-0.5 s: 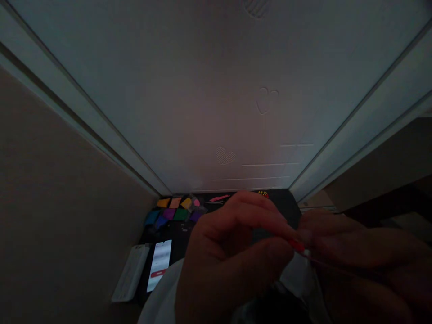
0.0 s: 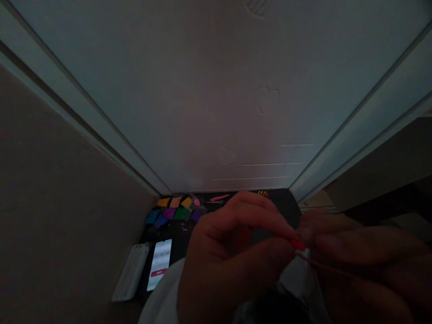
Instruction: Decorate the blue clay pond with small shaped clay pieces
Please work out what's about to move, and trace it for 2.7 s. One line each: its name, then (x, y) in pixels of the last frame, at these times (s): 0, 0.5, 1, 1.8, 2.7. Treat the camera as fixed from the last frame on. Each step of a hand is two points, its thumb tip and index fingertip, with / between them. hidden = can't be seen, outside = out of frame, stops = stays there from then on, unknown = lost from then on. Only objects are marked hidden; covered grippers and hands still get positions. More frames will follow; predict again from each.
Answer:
pink tweezers: (341, 271) (341, 258) (376, 236) (354, 256) (343, 263)
small red clay piece: (297, 244) (302, 240) (305, 233) (293, 241) (298, 250)
left hand: (298, 250)/(305, 247) (300, 250)/(296, 233) (302, 241)/(304, 235) (291, 249)/(290, 244) (301, 256)/(301, 252)

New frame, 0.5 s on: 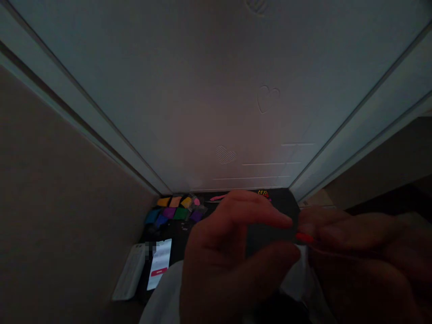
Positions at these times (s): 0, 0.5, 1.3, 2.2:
pink tweezers: (344, 256) (381, 233) (357, 254) (347, 261)
small red clay piece: (304, 238) (307, 231) (294, 239) (300, 248)
left hand: (302, 248)/(298, 230) (303, 238)/(306, 231) (292, 246)/(291, 241) (303, 254)/(303, 250)

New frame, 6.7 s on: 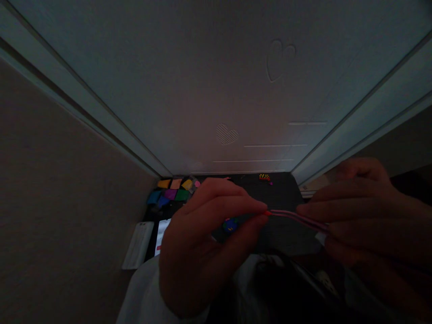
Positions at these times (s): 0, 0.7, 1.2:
left hand: (252, 222)/(267, 211) (253, 223)/(268, 210) (251, 213)/(259, 194)

